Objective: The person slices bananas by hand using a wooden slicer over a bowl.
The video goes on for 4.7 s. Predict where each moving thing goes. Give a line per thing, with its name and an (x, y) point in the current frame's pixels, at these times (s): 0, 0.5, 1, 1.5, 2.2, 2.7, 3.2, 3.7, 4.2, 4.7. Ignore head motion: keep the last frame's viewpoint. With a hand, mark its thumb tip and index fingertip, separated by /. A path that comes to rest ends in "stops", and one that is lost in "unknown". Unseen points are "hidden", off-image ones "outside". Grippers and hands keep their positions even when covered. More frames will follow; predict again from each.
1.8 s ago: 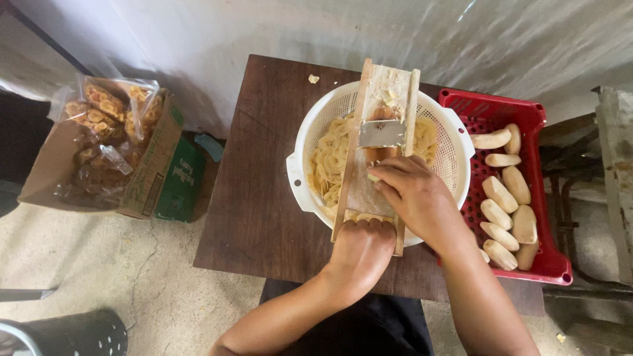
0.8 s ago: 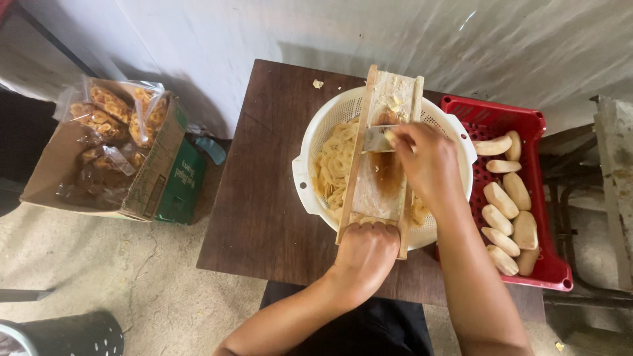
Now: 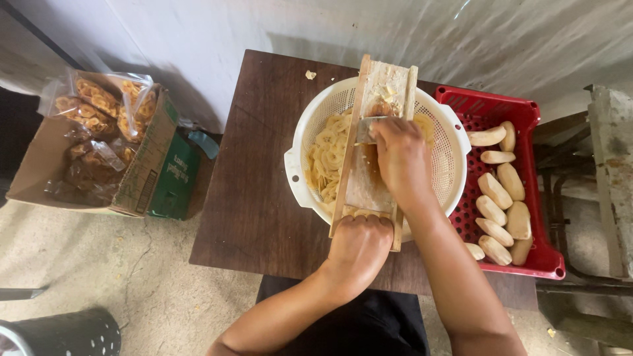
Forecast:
small banana stub: (373, 133) (390, 132) (383, 162) (374, 139) (385, 126) (383, 145) (391, 129) (398, 125) (397, 125) (385, 158)
right hand: (376, 135)/(375, 131) (394, 139)/(393, 126) (391, 170)/(382, 155) (384, 145)/(377, 134) (390, 122)/(391, 118) (385, 145)/(386, 136) (381, 142)/(389, 137) (403, 89)/(406, 88) (397, 132)/(401, 123) (388, 171)/(385, 157)

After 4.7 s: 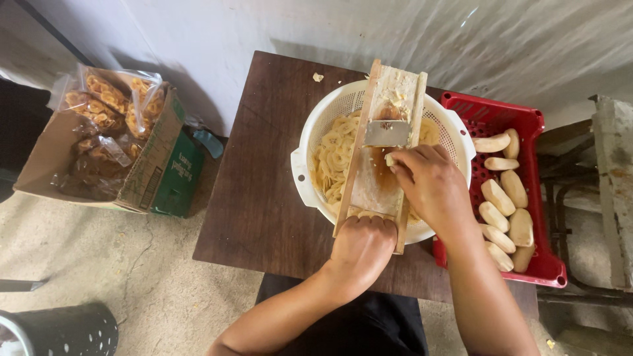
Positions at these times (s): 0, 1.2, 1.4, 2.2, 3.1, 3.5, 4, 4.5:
small banana stub: (391, 159) (387, 140) (382, 141) (390, 150) (388, 141) (387, 139) (385, 136) (392, 136)
right hand: (394, 171)/(392, 158) (393, 139)/(397, 131) (384, 145)/(381, 130) (395, 155)/(392, 145) (389, 147)/(390, 135) (390, 148)/(388, 132) (387, 145)/(391, 132) (393, 137)/(400, 132)

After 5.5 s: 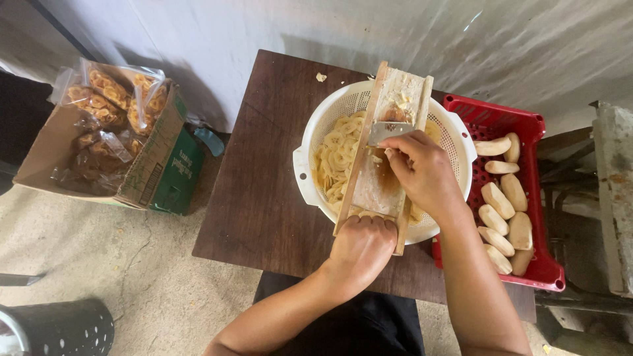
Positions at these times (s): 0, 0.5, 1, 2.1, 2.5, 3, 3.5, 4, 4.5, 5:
small banana stub: (389, 151) (402, 122) (414, 95) (391, 155) (388, 140) (389, 144) (392, 147) (395, 139) (393, 151) (390, 151)
right hand: (389, 155)/(386, 145) (385, 166)/(385, 157) (415, 99)/(417, 89) (394, 161)/(392, 151) (390, 140)/(389, 132) (392, 149)/(392, 139) (395, 150)/(397, 141) (396, 141)/(400, 132) (395, 153)/(396, 140) (396, 165)/(390, 150)

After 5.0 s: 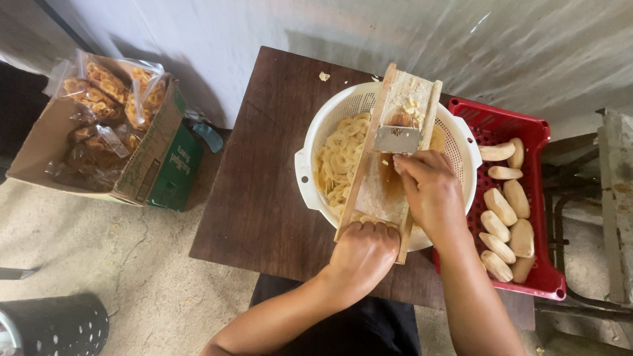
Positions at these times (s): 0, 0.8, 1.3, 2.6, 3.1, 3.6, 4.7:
small banana stub: (397, 158) (396, 148) (404, 159) (403, 138) (402, 145) (404, 146) hidden
right hand: (403, 172)/(397, 157) (400, 147)/(400, 139) (409, 163)/(409, 153) (406, 140)/(414, 137) (404, 151)/(410, 142) (400, 154)/(411, 141) (507, 134)/(503, 121)

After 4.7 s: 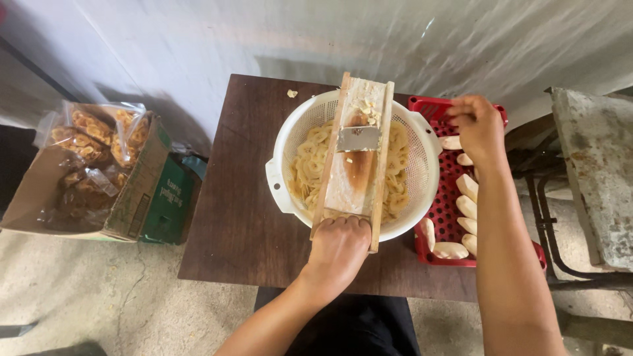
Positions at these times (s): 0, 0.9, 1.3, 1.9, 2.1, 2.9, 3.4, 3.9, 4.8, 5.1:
whole peeled banana: (466, 159) (466, 159) (469, 158) (480, 138) (385, 154) (366, 136) (383, 135) (374, 126) (344, 108) (359, 134)
right hand: (455, 118)/(450, 107) (418, 162)/(422, 153) (463, 159)/(493, 151) (484, 129)/(488, 128) (377, 168)/(398, 140) (358, 142)/(365, 132) (374, 143)/(384, 133) (364, 132)/(375, 122) (331, 116)/(348, 101) (351, 139)/(367, 135)

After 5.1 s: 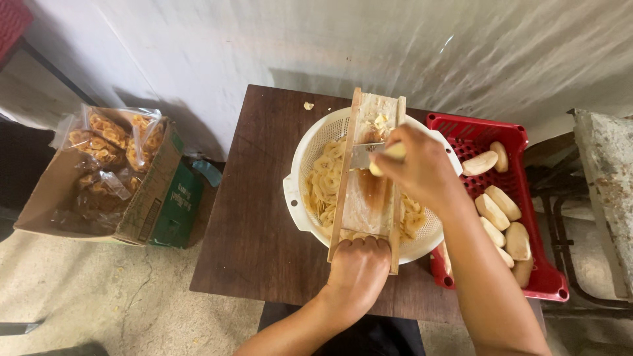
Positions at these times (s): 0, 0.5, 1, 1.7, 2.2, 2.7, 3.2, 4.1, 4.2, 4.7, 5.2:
whole peeled banana: (389, 156) (384, 165) (377, 140) (373, 143) (384, 178) (376, 135) (382, 187) (377, 170) (378, 180) (372, 129) (374, 171)
right hand: (377, 159)/(393, 155) (367, 164)/(385, 156) (367, 131)/(382, 130) (364, 131)/(378, 130) (378, 188)/(381, 167) (373, 141)/(376, 126) (380, 194)/(382, 174) (376, 179)/(381, 160) (378, 188)/(380, 166) (372, 134)/(375, 121) (375, 179)/(376, 163)

